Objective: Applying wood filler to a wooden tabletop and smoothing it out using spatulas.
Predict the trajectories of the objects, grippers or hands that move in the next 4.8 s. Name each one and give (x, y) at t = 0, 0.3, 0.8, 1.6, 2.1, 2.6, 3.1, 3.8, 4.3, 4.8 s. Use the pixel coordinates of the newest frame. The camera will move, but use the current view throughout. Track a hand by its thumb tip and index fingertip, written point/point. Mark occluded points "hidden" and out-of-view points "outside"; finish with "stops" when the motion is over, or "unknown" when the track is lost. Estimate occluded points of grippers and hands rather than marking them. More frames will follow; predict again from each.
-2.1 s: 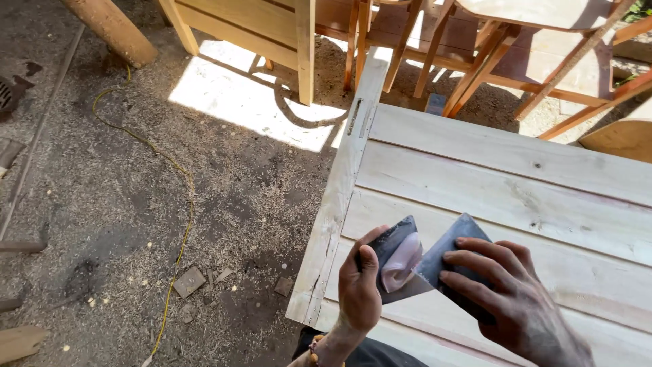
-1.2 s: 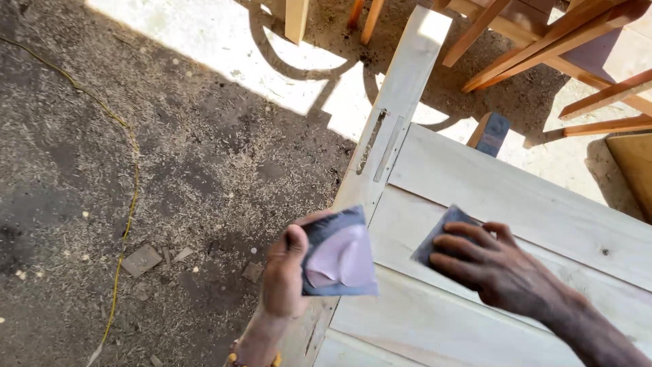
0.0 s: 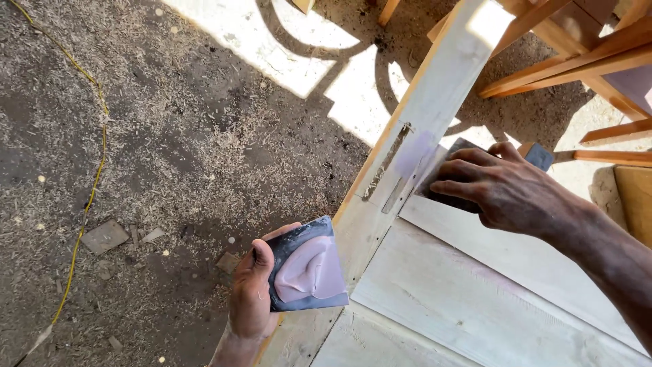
flat metal putty spatula: (307, 267) (320, 253) (369, 231) (313, 226) (307, 238) (310, 245) (321, 243) (335, 250) (335, 245) (353, 250)
flat metal putty spatula: (455, 176) (455, 188) (411, 238) (414, 186) (424, 197) (433, 197) (421, 189) (476, 190) (436, 158) (459, 186)
left hand: (258, 239)/(297, 225) (270, 232)/(309, 221) (346, 194)/(375, 201) (269, 197)/(305, 193) (271, 211)/(305, 209) (275, 217)/(309, 214) (286, 216)/(319, 217) (297, 227)/(327, 231) (294, 223)/(330, 227) (310, 225)/(340, 229)
right hand: (470, 195)/(425, 187) (477, 209)/(429, 196) (450, 273)/(396, 264) (441, 213)/(395, 203) (447, 224)/(399, 207) (459, 227)/(409, 210) (432, 216)/(390, 201) (506, 212)/(450, 199) (456, 187)/(414, 173) (484, 214)/(428, 195)

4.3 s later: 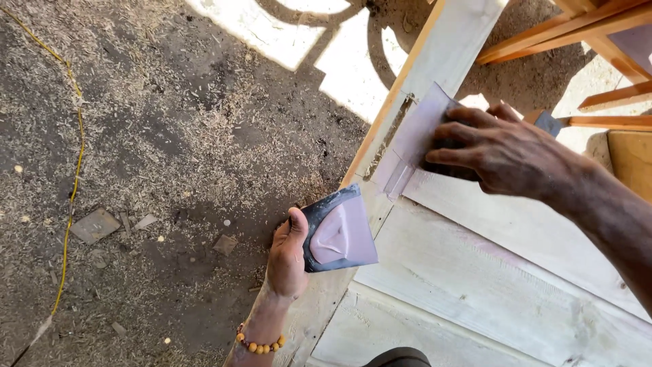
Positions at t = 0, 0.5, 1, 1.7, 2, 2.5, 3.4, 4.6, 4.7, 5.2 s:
flat metal putty spatula: (337, 231) (356, 235) (385, 224) (336, 184) (316, 192) (332, 199) (371, 217) (314, 221) (314, 225) (302, 234)
flat metal putty spatula: (441, 138) (465, 166) (475, 210) (451, 147) (464, 138) (446, 122) (453, 184) (438, 188) (434, 189) (453, 163)
left hand: (295, 210)/(331, 213) (311, 211)/(341, 214) (338, 184)/(375, 180) (289, 158)/(329, 148) (265, 172)/(307, 158) (282, 176)/(324, 165) (306, 178)/(349, 163) (256, 199)/(301, 181) (256, 202)/(302, 184) (243, 207)/(290, 190)
right hand: (461, 167)/(417, 154) (491, 195)/(433, 177) (483, 250)/(453, 221) (476, 173)/(424, 157) (484, 167)/(431, 154) (478, 139)/(423, 118) (464, 195)/(441, 174) (449, 211)/(397, 201) (454, 210)/(399, 204) (473, 188)/(420, 176)

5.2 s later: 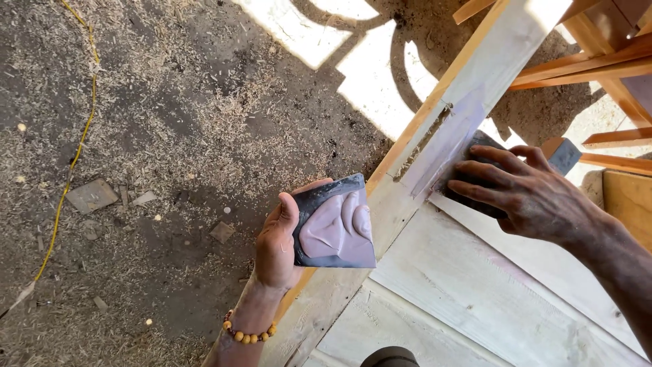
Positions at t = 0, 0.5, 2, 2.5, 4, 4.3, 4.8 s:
flat metal putty spatula: (333, 224) (340, 223) (405, 252) (353, 271) outside outside outside
flat metal putty spatula: (478, 173) (463, 173) (469, 292) (493, 277) outside outside outside
left hand: (280, 192)/(324, 181) (292, 192)/(334, 183) (344, 221)/(385, 210) (298, 237)/(359, 223) (325, 352)/(372, 322) outside outside
right hand: (494, 200)/(444, 182) (480, 200)/(435, 185) (466, 293)/(464, 280) (504, 287)/(496, 253) outside outside outside

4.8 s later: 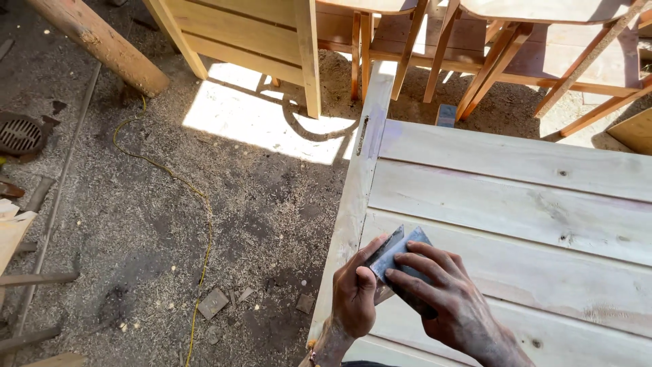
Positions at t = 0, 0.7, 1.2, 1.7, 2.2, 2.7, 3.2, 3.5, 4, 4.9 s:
flat metal putty spatula: (383, 261) (348, 271) (398, 325) (307, 239) (288, 220) (292, 219) (274, 189) (296, 121) (329, 71) (355, 93)
flat metal putty spatula: (409, 270) (442, 315) (477, 310) (403, 236) (383, 175) (380, 174) (386, 194) (366, 187) (360, 166) (355, 179)
left hand: (367, 263)/(382, 237) (315, 280)/(342, 250) (354, 288)/(389, 285) (282, 220)/(312, 221) (261, 203)/(285, 207) (274, 196)/(295, 208) (262, 159)/(278, 177) (292, 90)/(306, 110) (339, 46)/(339, 70) (372, 68)/(365, 91)
right hand: (406, 292)/(391, 270) (442, 345)/(420, 330) (482, 339)/(455, 315) (406, 251)/(385, 236) (385, 185)/(379, 171) (383, 187)/(381, 169) (381, 200)/(394, 185) (360, 185)/(371, 184) (346, 160)/(366, 162) (337, 174)/(362, 173)

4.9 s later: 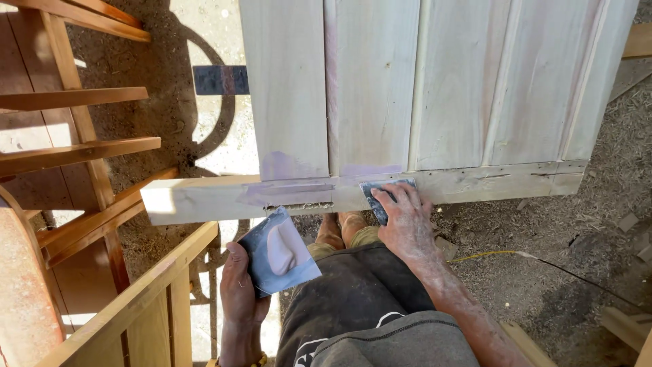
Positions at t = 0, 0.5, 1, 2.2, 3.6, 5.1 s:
flat metal putty spatula: (278, 253) (281, 249) (247, 238) (288, 225) (426, 212) (317, 235)
flat metal putty spatula: (388, 199) (392, 191) (388, 184) (443, 182) (464, 221) (448, 196)
left hand: (227, 244)/(262, 235) (231, 235)/(268, 228) (195, 223)/(238, 220) (241, 198)/(278, 202) (429, 171)/(431, 185) (290, 218)/(312, 210)
right hand: (389, 224)/(377, 190) (390, 219)/(382, 185) (387, 219)/(379, 184) (438, 213)/(432, 178) (476, 261)/(441, 226) (441, 227)/(434, 192)

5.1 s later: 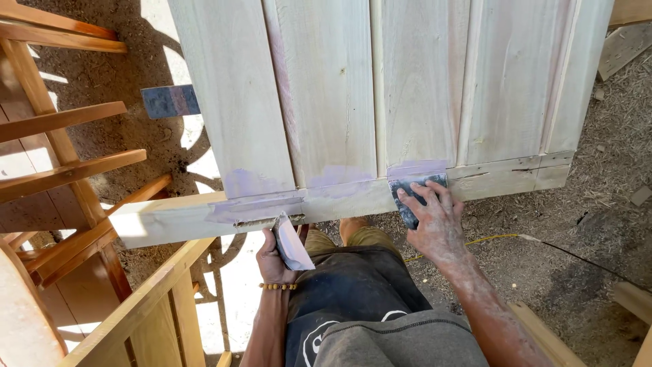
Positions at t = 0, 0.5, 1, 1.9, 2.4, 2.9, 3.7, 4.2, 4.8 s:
flat metal putty spatula: (291, 244) (289, 244) (289, 245) (348, 243) (381, 248) (354, 275) (378, 275) (398, 268) (403, 266)
flat metal putty spatula: (418, 197) (426, 195) (434, 192) (406, 253) (441, 229) (422, 169) (412, 164) (412, 167) (455, 155)
left hand: (261, 230)/(285, 219) (260, 230)/(285, 220) (260, 230)/(285, 221) (306, 227)/(338, 222) (338, 227)/(366, 211) (317, 285)/(331, 255) (344, 287)/(358, 258) (362, 279)/(375, 251) (369, 279)/(382, 250)
right hand: (413, 229)/(402, 194) (425, 226)/(411, 189) (427, 229)/(417, 191) (415, 267)/(397, 245) (472, 252)/(414, 247) (455, 184)/(404, 187) (452, 178)/(401, 182) (446, 179)/(399, 183) (487, 167)/(441, 175)

